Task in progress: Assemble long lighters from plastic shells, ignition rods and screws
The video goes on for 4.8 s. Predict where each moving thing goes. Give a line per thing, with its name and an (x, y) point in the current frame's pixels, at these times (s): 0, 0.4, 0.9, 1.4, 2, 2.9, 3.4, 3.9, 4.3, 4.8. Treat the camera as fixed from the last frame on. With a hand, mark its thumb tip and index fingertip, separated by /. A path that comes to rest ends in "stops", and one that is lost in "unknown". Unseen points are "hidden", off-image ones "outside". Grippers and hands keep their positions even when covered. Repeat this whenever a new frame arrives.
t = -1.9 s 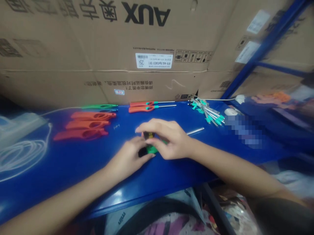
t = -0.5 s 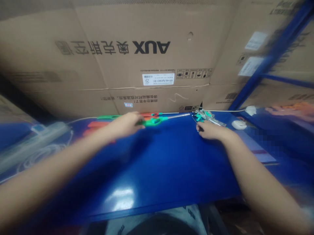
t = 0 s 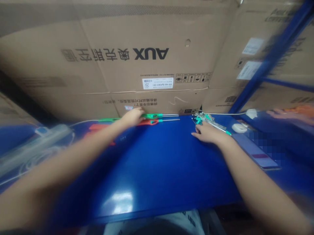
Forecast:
orange lighter shell half (body): hidden hidden hidden hidden hidden (126, 128) (159, 153) (154, 150) (155, 149) (154, 162)
orange lighter shell half (cover): hidden hidden hidden hidden hidden (125, 130) (158, 155) (152, 152) (141, 150) (149, 148)
left hand: (144, 118)/(144, 117) (145, 118)/(146, 117) (145, 117)/(144, 116) (122, 118)/(119, 117) (120, 127)/(115, 123) (131, 132)/(132, 127) (165, 159)/(162, 154) (148, 156)/(152, 145) (146, 154)/(148, 146) (146, 154)/(147, 147)
right hand: (192, 133)/(197, 134) (193, 134)/(197, 134) (190, 132)/(193, 130) (183, 134)/(184, 134) (182, 135)/(183, 135) (175, 136)/(172, 134) (167, 156)/(165, 157) (167, 155)/(169, 154) (169, 139)/(170, 143) (166, 155)/(174, 157)

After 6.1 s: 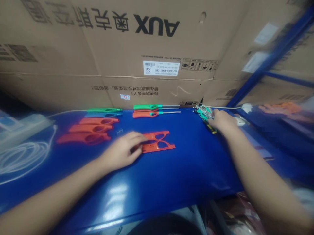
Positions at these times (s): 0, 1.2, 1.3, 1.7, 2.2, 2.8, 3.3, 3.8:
orange lighter shell half (body): (155, 148) (153, 147) (153, 147) (151, 147) (148, 150) stops
metal ignition rod with wires and green tip: hidden hidden (211, 113) (209, 109) (184, 118) (169, 142) (167, 145) (166, 145)
left hand: (140, 147)/(150, 141) (145, 152)/(150, 146) (144, 152)/(150, 146) (143, 153)/(149, 147) (137, 154)/(144, 150) (142, 139)/(146, 144) (146, 152)/(150, 149) (142, 150)/(146, 149)
right hand: (208, 121)/(212, 116) (208, 119)/(211, 117) (208, 117)/(212, 116) (207, 113)/(207, 112) (182, 120)/(186, 127) (172, 145)/(168, 144) (169, 147)/(166, 146) (168, 148)/(163, 146)

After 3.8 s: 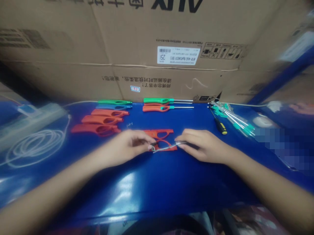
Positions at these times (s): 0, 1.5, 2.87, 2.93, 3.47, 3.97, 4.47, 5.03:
orange lighter shell half (body): (159, 146) (159, 146) (157, 146) (157, 147) (155, 149) (156, 151) (158, 153) (158, 154)
metal ignition rod with wires and green tip: (180, 143) (180, 137) (179, 147) (179, 148) (176, 149) (174, 155) stops
left hand: (153, 146)/(157, 145) (154, 147)/(157, 144) (152, 146)/(158, 145) (152, 146)/(158, 145) (151, 147)/(159, 146) (153, 148)/(159, 147) (153, 151)/(159, 150) (154, 153)/(160, 151)
right hand: (181, 146)/(175, 143) (183, 140)/(182, 139) (180, 148)/(180, 150) (180, 148)/(180, 150) (185, 150)/(184, 156) (176, 156)/(179, 158) (171, 152)/(179, 156) (176, 151)/(177, 154)

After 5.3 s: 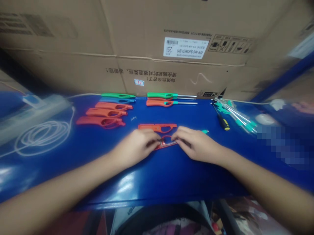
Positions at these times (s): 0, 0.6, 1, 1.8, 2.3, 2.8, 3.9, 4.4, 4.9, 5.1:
metal ignition rod with wires and green tip: (179, 142) (179, 143) (180, 146) (182, 144) (181, 144) (184, 146) stops
left hand: (158, 144)/(162, 143) (158, 142)/(163, 143) (159, 142)/(164, 142) (158, 140)/(161, 140) (161, 147)/(161, 144) (164, 148)/(165, 143) (164, 151)/(171, 143) (165, 151)/(171, 145) (166, 151)/(166, 148) (165, 150)/(167, 145)
right hand: (179, 141)/(174, 143) (176, 146)/(174, 144) (177, 147)/(175, 146) (179, 146)/(176, 145) (177, 148)/(173, 146) (176, 147)/(175, 147) (175, 145)/(173, 144) (176, 143)/(175, 145) stops

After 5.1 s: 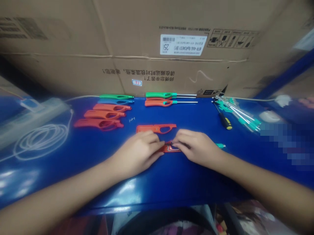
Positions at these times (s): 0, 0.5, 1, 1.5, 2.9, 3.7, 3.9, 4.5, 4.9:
left hand: (164, 152)/(166, 146) (164, 151)/(162, 151) (162, 151)/(162, 152) (161, 150)/(158, 154) (160, 154)/(168, 152) (161, 152)/(169, 152) (160, 152)/(168, 153) (162, 154)/(170, 154) (163, 157)/(171, 156)
right hand: (175, 143)/(175, 147) (174, 143)/(174, 146) (173, 145)/(173, 148) (173, 144)/(173, 148) (177, 148)/(175, 151) (175, 151)/(173, 152) (176, 151)/(173, 152) (178, 152)/(176, 153) (181, 154)/(183, 156)

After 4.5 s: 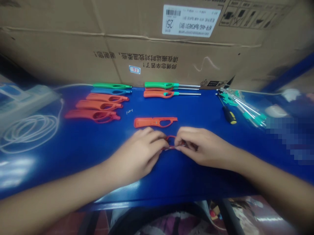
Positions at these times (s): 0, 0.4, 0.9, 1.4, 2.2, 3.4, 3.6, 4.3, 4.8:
metal ignition rod with wires and green tip: (187, 146) (188, 148) (188, 145) (195, 143) (199, 143) (201, 142) (199, 143) (198, 142) (194, 143)
small green plastic trigger: hidden hidden hidden hidden hidden (227, 95) (202, 107) (191, 119) (179, 129)
left hand: (162, 150)/(170, 150) (163, 153)/(171, 151) (164, 153)/(172, 149) (163, 150)/(172, 147) (163, 153)/(172, 149) (163, 151)/(172, 148) (163, 147)/(169, 144) (163, 147)/(167, 145) (164, 148)/(167, 144)
right hand: (179, 147)/(177, 149) (182, 150)/(184, 152) (180, 145)/(180, 148) (184, 144)/(178, 143) (233, 104)/(228, 99) (229, 99)/(226, 93) (208, 109)/(206, 107) (197, 121)/(197, 123) (187, 130)/(183, 132)

